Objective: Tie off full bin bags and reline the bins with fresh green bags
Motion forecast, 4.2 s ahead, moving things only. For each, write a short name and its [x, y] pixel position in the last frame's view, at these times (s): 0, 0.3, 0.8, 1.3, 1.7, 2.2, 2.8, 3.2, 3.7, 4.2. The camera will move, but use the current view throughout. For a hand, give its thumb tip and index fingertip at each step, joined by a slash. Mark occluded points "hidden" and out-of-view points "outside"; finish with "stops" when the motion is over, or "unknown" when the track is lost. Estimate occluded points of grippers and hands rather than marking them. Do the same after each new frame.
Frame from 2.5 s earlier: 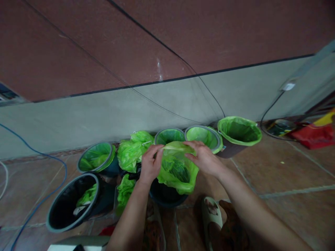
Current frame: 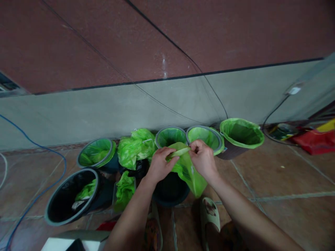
green plastic bin bag: [188, 167] [185, 166] [182, 168] [189, 174] [186, 171] [181, 160] [173, 146] [176, 151] [179, 155] [183, 160]
left hand: [178, 158]/[178, 153] [164, 154]/[168, 155] [171, 157]/[171, 157] [179, 159]/[178, 156] [157, 149]/[161, 145] [136, 146]/[138, 142] [120, 145]/[122, 145] [131, 143]/[132, 142] [174, 153]/[178, 151] [158, 149]/[161, 149]
right hand: [192, 151]/[193, 152] [191, 152]/[186, 146] [182, 152]/[178, 153] [188, 149]/[183, 148] [189, 149]/[184, 148] [209, 143]/[204, 139] [224, 146]/[220, 141] [214, 154]/[215, 143] [182, 154]/[177, 150] [209, 142]/[203, 138]

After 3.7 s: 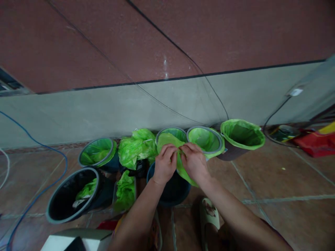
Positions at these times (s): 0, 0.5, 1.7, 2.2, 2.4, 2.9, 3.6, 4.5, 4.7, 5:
green plastic bin bag: [179, 155] [183, 160] [182, 167] [185, 159] [184, 156] [188, 176] [197, 148] [157, 183] [162, 180] [168, 180]
left hand: [174, 153]/[178, 151] [159, 149]/[162, 149] [172, 155]/[176, 153] [145, 145]/[149, 142] [137, 145]/[139, 139] [169, 177]/[175, 180] [191, 163]/[188, 155] [159, 168]/[159, 170] [165, 170]/[164, 172] [167, 173]/[166, 171]
right hand: [183, 154]/[178, 150] [210, 143]/[203, 138] [193, 149]/[189, 148] [223, 139]/[219, 134] [234, 137]/[229, 130] [204, 160]/[203, 164] [174, 162]/[172, 147] unknown

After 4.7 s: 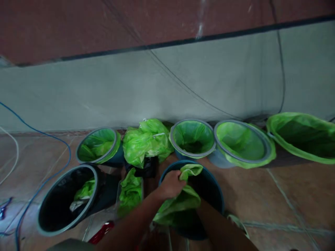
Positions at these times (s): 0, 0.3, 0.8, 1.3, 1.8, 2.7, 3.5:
green plastic bin bag: [181, 197] [186, 192] [184, 196] [193, 202] [198, 200] [196, 197] [198, 187]
left hand: [184, 182]/[184, 184] [183, 181]/[182, 178] [177, 179]/[176, 176] [180, 189]/[181, 183] [155, 194]/[155, 183] [172, 169]/[171, 176] [167, 168]/[166, 173]

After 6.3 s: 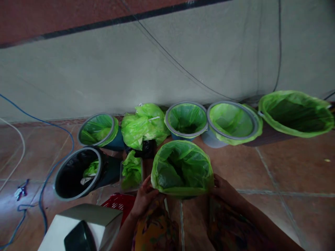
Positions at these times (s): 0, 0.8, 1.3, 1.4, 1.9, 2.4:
left hand: [159, 191]/[155, 175] [165, 194]/[164, 180] [166, 192]/[163, 181] [165, 192]/[163, 181] [163, 195]/[164, 182] [162, 187]/[161, 184]
right hand: [208, 189]/[203, 177] [180, 189]/[177, 182] unknown

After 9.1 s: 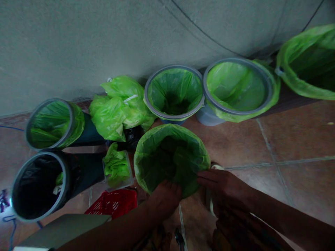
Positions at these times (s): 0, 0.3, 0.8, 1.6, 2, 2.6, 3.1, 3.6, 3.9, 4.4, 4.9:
left hand: [177, 197]/[178, 194] [174, 198]/[176, 191] [127, 161]/[124, 153] [151, 120]/[155, 127] [159, 130]/[160, 130] [152, 142]/[144, 126] [146, 145]/[147, 145] [151, 133]/[147, 122] [154, 121]/[157, 124] [159, 130]/[158, 127] [151, 138]/[142, 124]
right hand: [208, 185]/[194, 182] [210, 183]/[196, 178] [206, 153]/[210, 135] [177, 121]/[176, 125] [175, 128]/[174, 127] [173, 130]/[173, 122] [175, 131]/[174, 129] [194, 147]/[198, 144] [185, 123]/[183, 123] [180, 129]/[178, 126] [189, 134]/[189, 132]

